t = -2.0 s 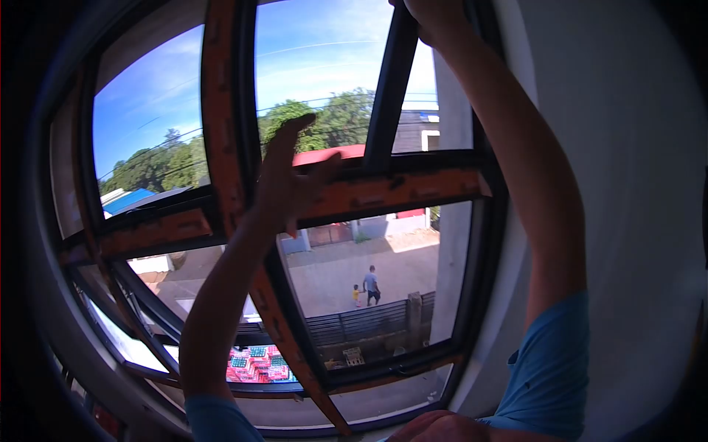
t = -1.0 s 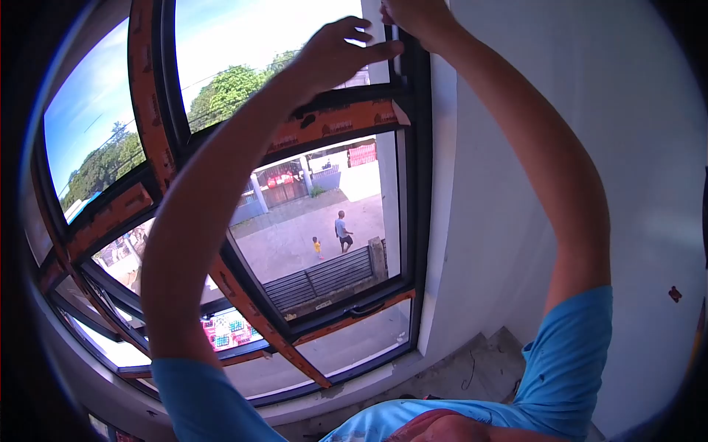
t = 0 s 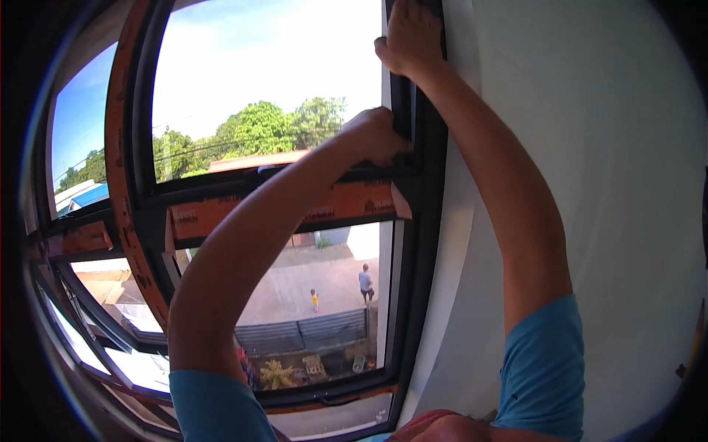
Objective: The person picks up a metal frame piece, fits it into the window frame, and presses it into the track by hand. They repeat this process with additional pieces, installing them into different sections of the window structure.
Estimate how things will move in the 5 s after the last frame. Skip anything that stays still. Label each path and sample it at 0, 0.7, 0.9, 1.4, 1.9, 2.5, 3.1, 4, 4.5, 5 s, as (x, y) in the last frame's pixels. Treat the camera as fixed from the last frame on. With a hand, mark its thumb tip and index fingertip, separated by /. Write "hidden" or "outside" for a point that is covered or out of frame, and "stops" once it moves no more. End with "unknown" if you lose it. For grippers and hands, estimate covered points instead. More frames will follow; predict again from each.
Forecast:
dark metal frame strip: (400, 86) (405, 73) (422, 67) (587, 161) (582, 213) (523, 347) (517, 338) outside hidden hidden
black-framed awning window sash: (304, 309) (304, 309) (304, 309) (304, 309) (304, 309) (297, 311) (288, 303) (271, 338) stops
left hand: (407, 149)/(392, 146) (385, 174)/(365, 152) (361, 170)/(341, 167) (294, 86)/(280, 95) (284, 92)/(265, 95) (349, 403)/(347, 392) (335, 367)/(329, 378) outside unknown
right hand: (387, 30)/outside (402, 14)/outside (423, 7)/outside (563, 221)/(585, 167) (530, 307)/(561, 258) (508, 368)/(527, 334) (490, 367)/(512, 326) outside unknown

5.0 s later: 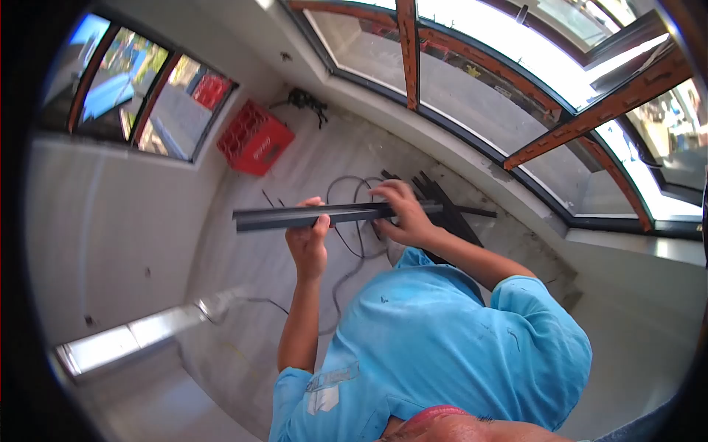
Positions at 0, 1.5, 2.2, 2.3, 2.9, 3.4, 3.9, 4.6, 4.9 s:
dark metal frame strip: (341, 213) outside outside outside hidden outside outside outside outside
left hand: (323, 216)/(318, 201) outside outside outside outside outside outside outside outside
right hand: (384, 218)/(375, 192) outside outside outside outside outside outside outside outside

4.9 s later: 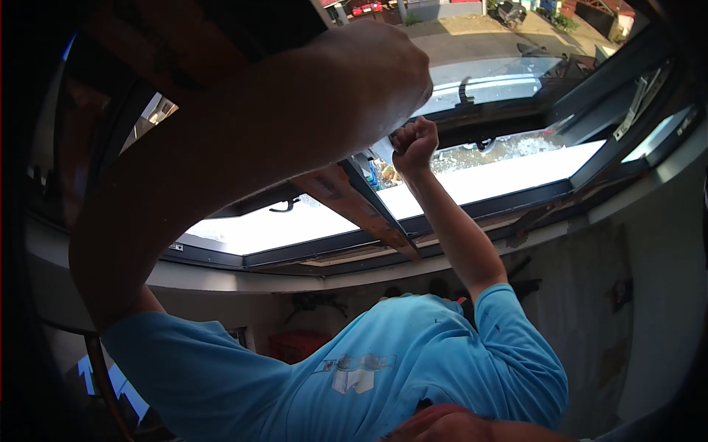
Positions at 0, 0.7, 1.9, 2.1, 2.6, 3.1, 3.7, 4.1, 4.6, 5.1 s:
dark metal frame strip: (382, 149) (352, 86) stops
dark metal frame strip: hidden hidden (496, 296) (502, 296) (511, 318) (658, 318) (610, 74) (611, 71) (609, 65) (615, 67)
left hand: (359, 109)/(354, 102) (372, 328)/(385, 306) (400, 309)/(397, 311) (403, 312)/(401, 316) (484, 332)/(487, 314) (591, 298)/(598, 271) (576, 127)/(572, 102) (571, 114)/(568, 97) (574, 106)/(569, 91) (582, 109)/(569, 102)
right hand: (427, 122)/(424, 141) (437, 164)/(429, 186) (464, 302)/(468, 308) (474, 305)/(473, 310) (449, 333)/(459, 338) (610, 328)/(642, 307) (616, 89)/(625, 68) (613, 75)/(623, 62) (613, 59)/(625, 71) (620, 61)/(633, 80)

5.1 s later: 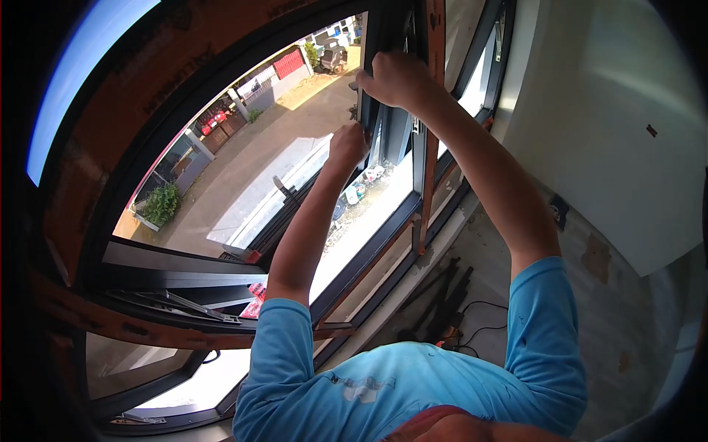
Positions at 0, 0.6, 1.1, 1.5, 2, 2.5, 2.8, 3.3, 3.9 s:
left hand: (372, 134)/(359, 137) (376, 130)/(362, 133) (376, 135)/(363, 136) (377, 119)/(363, 116) (383, 111)/(364, 103) (383, 107)/(364, 98) (383, 107)/(364, 97) (384, 108)/(366, 100) (383, 107)/(363, 92)
right hand: (359, 76)/(385, 78) (345, 87)/(356, 82) (339, 88)/(348, 84) (350, 91)/(356, 86) (350, 80)/(348, 73) (372, 48)/(365, 39) (380, 51)/(371, 42) (381, 62)/(374, 55) (362, 66)/(365, 61)

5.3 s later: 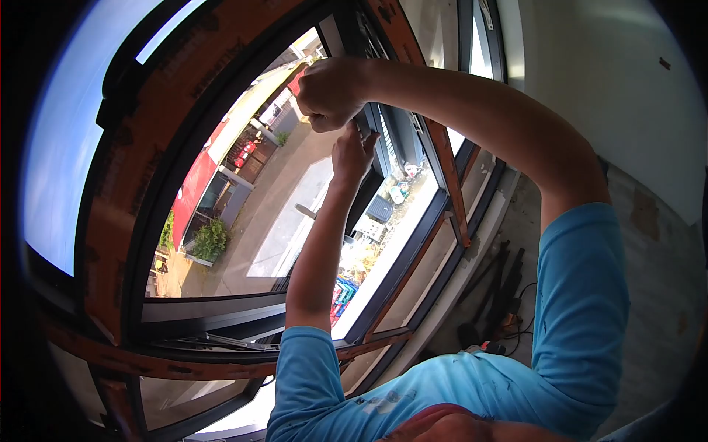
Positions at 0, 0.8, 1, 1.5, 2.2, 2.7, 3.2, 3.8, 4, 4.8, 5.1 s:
dark metal frame strip: (345, 83) (354, 95) (347, 77) (341, 100) (337, 112) hidden hidden hidden hidden (276, 257) hidden
dark metal frame strip: hidden hidden hidden hidden hidden hidden (499, 283) (495, 278) (510, 275) (414, 367) (343, 424)
left hand: (375, 135)/(359, 129) (374, 135)/(361, 130) (376, 136)/(363, 128) (384, 171)/(371, 162) (388, 175)/(375, 172) (381, 177)/(369, 170) (343, 176)/(334, 172) (368, 196)/(362, 190) (365, 182)/(357, 175) (427, 427)/(425, 426) (343, 431)/(340, 430)
right hand: (315, 119)/(327, 107) (389, 204)/(397, 197) (366, 203)/(373, 197) (410, 271)/(422, 275) (478, 321)/(482, 330) (488, 329)/(489, 338) (485, 320)/(487, 323) (481, 299)/(487, 300) (487, 298)/(489, 298) (475, 378)/(481, 373) (405, 426)/(401, 415)

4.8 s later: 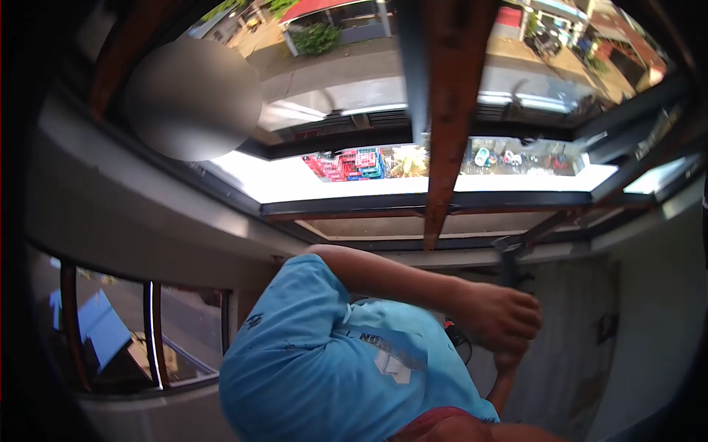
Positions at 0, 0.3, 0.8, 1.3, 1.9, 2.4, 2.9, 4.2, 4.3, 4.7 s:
dark metal frame strip: (508, 276) (379, 264) (323, 178) (383, 70) (416, 66) (431, 56) (427, 61) (415, 69) (414, 70) (410, 78)
left hand: (515, 337)/(523, 334) (376, 271)/(378, 268) (286, 193)/(271, 168) (361, 130)/(361, 104) (398, 123)/(399, 103) (406, 121)/(402, 110) (410, 121)/(404, 104) (412, 124)/(409, 105) stops
right hand: (501, 334)/(506, 335) (421, 319)/(432, 306) (339, 204)/(300, 151) (295, 58)/(289, 46) (362, 49)/(364, 39) (386, 45)/(393, 37) (382, 45)/(388, 35) (396, 36)/(413, 27) (401, 40)/(417, 29) (382, 49)/(393, 37)

